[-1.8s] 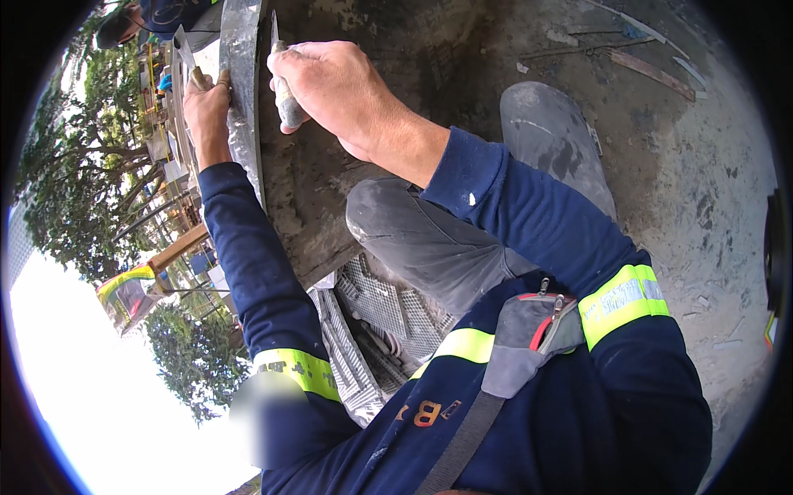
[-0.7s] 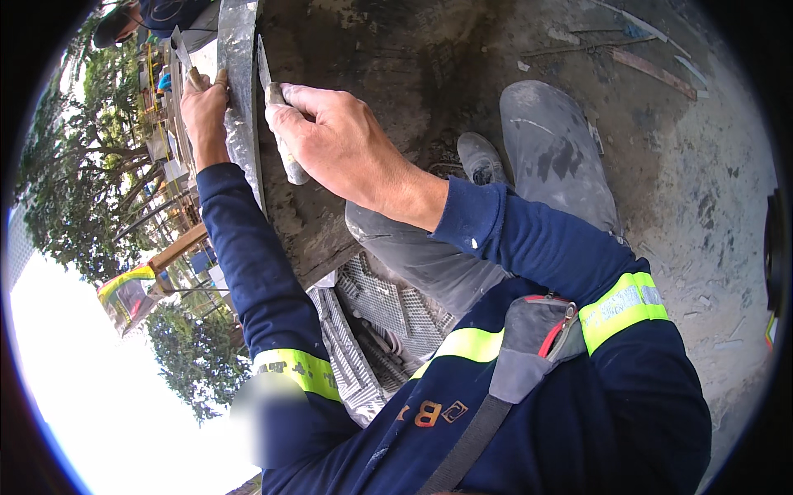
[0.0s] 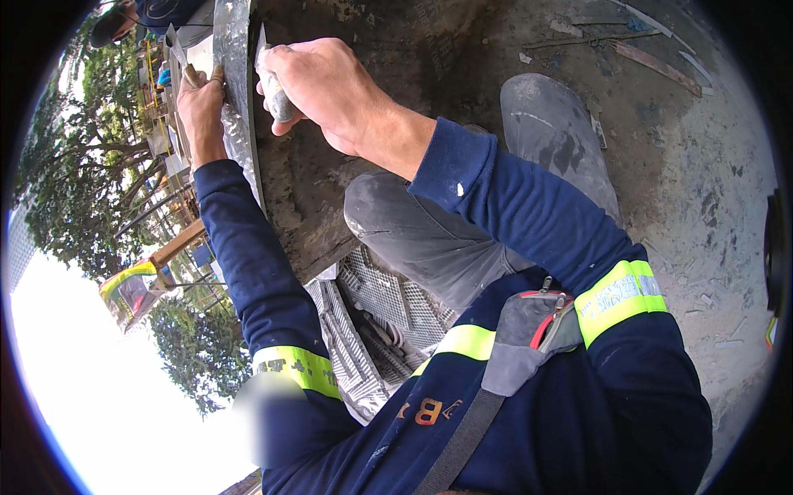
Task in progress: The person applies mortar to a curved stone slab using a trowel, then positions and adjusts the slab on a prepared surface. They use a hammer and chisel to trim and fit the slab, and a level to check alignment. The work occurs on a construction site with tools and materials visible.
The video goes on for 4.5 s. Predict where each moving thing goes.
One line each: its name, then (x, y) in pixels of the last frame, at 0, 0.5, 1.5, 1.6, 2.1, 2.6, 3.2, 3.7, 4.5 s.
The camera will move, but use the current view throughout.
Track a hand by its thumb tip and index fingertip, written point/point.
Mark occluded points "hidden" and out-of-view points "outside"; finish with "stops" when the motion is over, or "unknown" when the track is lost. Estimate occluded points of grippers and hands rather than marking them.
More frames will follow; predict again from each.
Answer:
wide putty knife with wooden handle: (185, 64) (185, 63) (195, 51) (179, 66) (314, 110) (286, 125) (313, 116) (332, 124) (386, 159)
narrower putty knife with wooden handle: (268, 77) (257, 82) outside outside outside outside outside (344, 12) hidden
left hand: (219, 67)/(206, 72) (220, 67)/(207, 74) (229, 62)/(205, 67) (216, 67)/(194, 78) (327, 132)/(319, 128) (312, 142)/(303, 140) (330, 142)/(311, 130) (348, 147)/(320, 133) (394, 181)/(370, 164)
right hand: (266, 63)/(258, 92) (251, 69)/(244, 104) outside outside outside outside outside (405, 2)/(333, 2) outside

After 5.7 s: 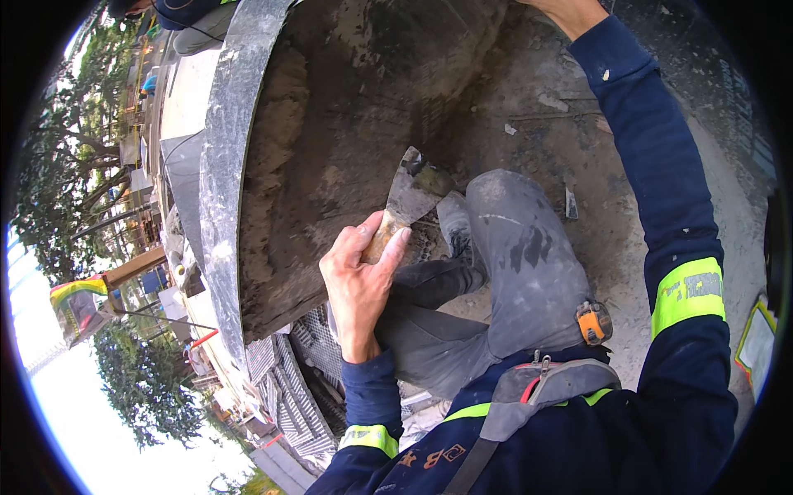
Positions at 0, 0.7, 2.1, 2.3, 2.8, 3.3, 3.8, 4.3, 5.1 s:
wide putty knife with wooden handle: (399, 209) (393, 214) (363, 192) (365, 189) (344, 184) (260, 217) (285, 228) (288, 225) (155, 208)
narrower putty knife with wooden handle: (511, 1) (335, 25) (421, 115) (425, 67) (413, 78) (359, 7) (287, 15) outside (335, 21)
left hand: (402, 236)/(380, 214) (400, 236)/(379, 214) (352, 224)/(365, 192) (353, 226)/(368, 189) (329, 223)/(361, 197) (261, 249)/(278, 219) (287, 259)/(297, 231) (287, 255)/(300, 230) (184, 176)/(178, 201)
right hand: outside (363, 25)/(350, 4) (479, 110)/(419, 84) (497, 50)/(415, 27) (466, 65)/(413, 44) (408, 18)/outside outside outside (294, 86)/(328, 66)

